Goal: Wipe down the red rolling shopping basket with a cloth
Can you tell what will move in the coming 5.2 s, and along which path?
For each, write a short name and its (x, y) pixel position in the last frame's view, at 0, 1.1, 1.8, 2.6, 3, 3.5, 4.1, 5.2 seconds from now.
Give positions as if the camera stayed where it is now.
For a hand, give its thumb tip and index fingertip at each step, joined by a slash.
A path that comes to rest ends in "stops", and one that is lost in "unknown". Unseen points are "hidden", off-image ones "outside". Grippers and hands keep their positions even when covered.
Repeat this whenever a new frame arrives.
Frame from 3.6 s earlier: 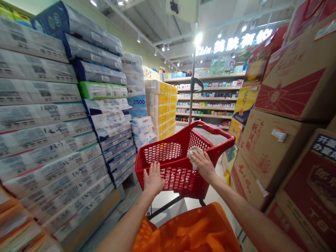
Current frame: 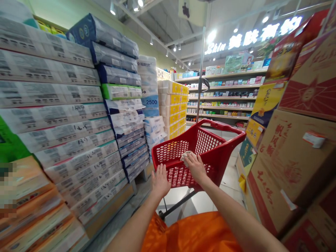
red rolling shopping basket: (192, 160) (191, 165) (191, 163) (191, 165) (194, 164) (200, 163) (200, 157) (190, 154)
small whitish cloth: (186, 157) (181, 163) (228, 143) (187, 159) (175, 164) (192, 162) (189, 172) (184, 168)
left hand: (168, 181)/(164, 165) (162, 182)/(162, 165) (169, 180)/(169, 164) (167, 181)/(164, 165) (165, 183)/(163, 166) (169, 187)/(162, 170) (180, 186)/(178, 170) (177, 184)/(176, 167)
right hand: (188, 164)/(182, 158) (181, 164)/(178, 160) (230, 147)/(227, 141) (192, 163)/(186, 157) (178, 168)/(173, 163) (194, 165)/(190, 159) (192, 179)/(186, 172) (185, 173)/(182, 166)

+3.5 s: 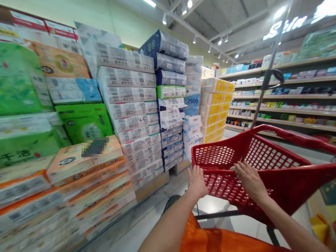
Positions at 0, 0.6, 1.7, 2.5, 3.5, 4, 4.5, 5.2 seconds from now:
red rolling shopping basket: (252, 173) (251, 165) (238, 160) (227, 158) (222, 158) stops
small whitish cloth: (237, 169) (235, 179) (227, 173) (236, 176) (214, 190) (235, 186) (235, 185) (207, 185)
left hand: (209, 186)/(201, 168) (221, 189)/(220, 172) (217, 187)/(216, 169) (206, 185)/(202, 167) (197, 195)/(195, 175) (210, 207)/(213, 185) (207, 204)/(211, 185) (190, 193)/(191, 175)
right hand: (240, 173)/(234, 165) (238, 188)/(230, 178) (228, 178)/(224, 170) (237, 183)/(230, 172) (216, 198)/(207, 189) (239, 202)/(229, 189) (242, 201)/(232, 188) (204, 193)/(198, 186)

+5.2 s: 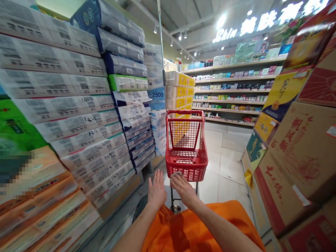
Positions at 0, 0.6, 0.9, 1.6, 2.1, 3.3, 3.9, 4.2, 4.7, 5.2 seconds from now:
small whitish cloth: (176, 176) (177, 162) (200, 162) (184, 163) (185, 164) (183, 165) (193, 166) (182, 165) (177, 165) (200, 169)
left hand: (162, 190)/(161, 172) (168, 179)/(168, 163) (173, 178)/(176, 162) (174, 179)/(177, 163) (175, 180)/(177, 163) (181, 166)/(185, 162) (190, 169)/(194, 165) (181, 167)/(185, 163) (176, 166)/(179, 162) (201, 171)/(201, 170)
right hand: (175, 185)/(169, 180) (180, 172)/(173, 164) (203, 168)/(195, 159) (187, 169)/(182, 161) (192, 168)/(186, 160) (201, 172)/(197, 159) (203, 174)/(198, 161) (203, 175)/(199, 161) (203, 175)/(198, 163) (226, 173)/(219, 160)

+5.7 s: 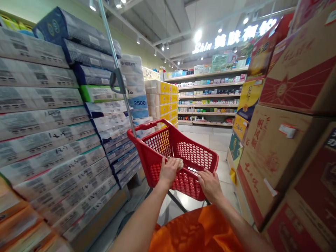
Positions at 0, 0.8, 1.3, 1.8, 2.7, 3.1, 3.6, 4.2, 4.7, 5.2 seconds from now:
red rolling shopping basket: (176, 160) (163, 171) (160, 171) (162, 171) (163, 171) (157, 173) (156, 175) (158, 171) (160, 171) (162, 172)
small whitish cloth: (178, 165) (146, 160) (143, 163) (151, 166) (155, 167) (153, 166) (174, 169) (197, 167) (195, 164) (186, 164)
left hand: (179, 164)/(181, 162) (140, 165)/(148, 158) (137, 167)/(146, 160) (147, 167)/(154, 162) (151, 169)/(156, 163) (147, 168)/(152, 158) (138, 176)/(140, 161) (146, 176)/(148, 160) (150, 177)/(153, 160) (152, 176)/(154, 160)
right hand: (201, 174)/(197, 171) (193, 172)/(195, 164) (189, 172)/(191, 164) (190, 174)/(192, 164) (192, 176)/(194, 163) (173, 174)/(171, 160) (178, 171)/(172, 165) (199, 173)/(196, 165) (197, 166)/(196, 159) (189, 170)/(188, 161)

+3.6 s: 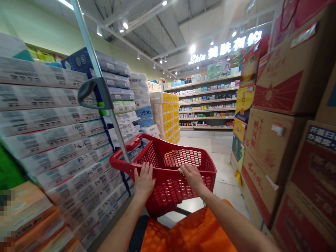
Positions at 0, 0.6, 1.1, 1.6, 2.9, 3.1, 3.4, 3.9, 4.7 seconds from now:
red rolling shopping basket: (168, 175) (169, 172) (171, 172) (173, 173) (180, 173) (180, 171) (182, 172) (180, 170) (180, 170)
small whitish cloth: (183, 170) (203, 167) (201, 165) (193, 165) (188, 164) (191, 162) (168, 162) (131, 125) (152, 189)
left hand: (152, 177)/(152, 164) (159, 177)/(159, 163) (162, 178)/(164, 163) (164, 177)/(165, 163) (161, 175)/(162, 161) (163, 175)/(163, 161) (148, 175)/(148, 160) (135, 175)/(135, 159) (137, 189)/(137, 173)
right hand: (186, 172)/(180, 167) (205, 173)/(202, 166) (203, 167)/(202, 161) (196, 170)/(195, 163) (189, 167)/(186, 161) (193, 164)/(188, 160) (170, 168)/(164, 162) (136, 135)/(128, 131) (157, 189)/(150, 189)

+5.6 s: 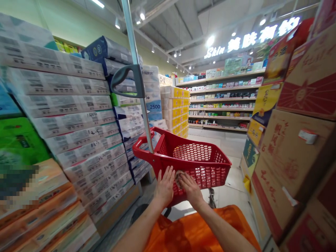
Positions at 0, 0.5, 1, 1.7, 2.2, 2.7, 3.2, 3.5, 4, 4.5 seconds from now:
small whitish cloth: (180, 177) (200, 173) (216, 168) (227, 179) (207, 179) (194, 178) (183, 171) (178, 179) (168, 177) (159, 182)
left hand: (171, 185)/(175, 170) (188, 184)/(190, 170) (197, 183)/(200, 171) (199, 184)/(202, 170) (188, 181)/(190, 167) (177, 183)/(179, 169) (166, 183)/(170, 168) (161, 185)/(165, 170) (151, 186)/(154, 170) (144, 187)/(146, 170)
right hand: (185, 181)/(177, 176) (207, 182)/(199, 175) (221, 178)/(214, 170) (232, 184)/(223, 176) (212, 183)/(203, 176) (200, 182)/(191, 175) (189, 179)/(180, 172) (183, 182)/(174, 177) (171, 179)/(163, 176) (162, 185)/(156, 183)

